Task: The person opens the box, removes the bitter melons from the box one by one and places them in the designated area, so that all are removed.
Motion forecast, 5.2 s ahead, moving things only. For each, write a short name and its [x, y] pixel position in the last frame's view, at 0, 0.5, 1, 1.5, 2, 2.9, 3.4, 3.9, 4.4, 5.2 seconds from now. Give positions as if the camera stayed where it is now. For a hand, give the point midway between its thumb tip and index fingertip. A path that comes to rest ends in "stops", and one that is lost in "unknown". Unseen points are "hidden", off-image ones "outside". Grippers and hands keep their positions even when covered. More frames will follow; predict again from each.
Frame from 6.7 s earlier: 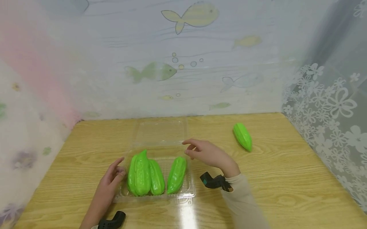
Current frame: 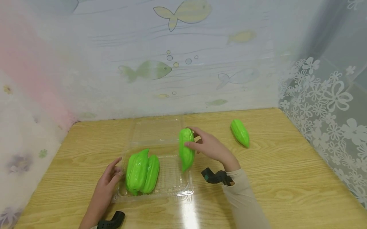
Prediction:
green bitter melon: [187, 149] [195, 140] [202, 138] [210, 136] [215, 134] [219, 134] [219, 134] [220, 135] [224, 135] [225, 135]
right hand: [183, 135] [194, 126] [201, 126] [209, 124] [214, 123] [217, 124] [217, 127] [218, 128] [222, 129] [222, 130]

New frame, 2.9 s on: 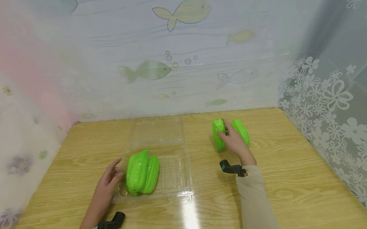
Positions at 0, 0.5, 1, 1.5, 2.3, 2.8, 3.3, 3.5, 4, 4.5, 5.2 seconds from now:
green bitter melon: [219, 135] [219, 135] [220, 135] [224, 136] [226, 136] [227, 135] [229, 135] stops
right hand: [217, 125] [217, 128] [218, 128] [222, 129] [222, 130] [223, 130] [227, 129] [228, 128] [229, 128] [223, 123] [211, 120]

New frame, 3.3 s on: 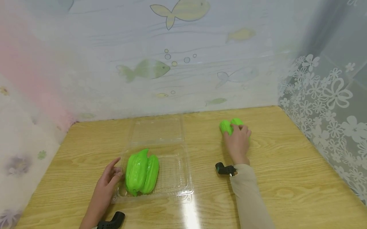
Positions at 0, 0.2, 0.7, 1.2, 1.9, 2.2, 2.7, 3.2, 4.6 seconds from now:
right hand: [227, 128] [227, 127] [228, 127] [222, 122] [211, 119] [204, 120] [194, 123] [180, 130] [145, 156]

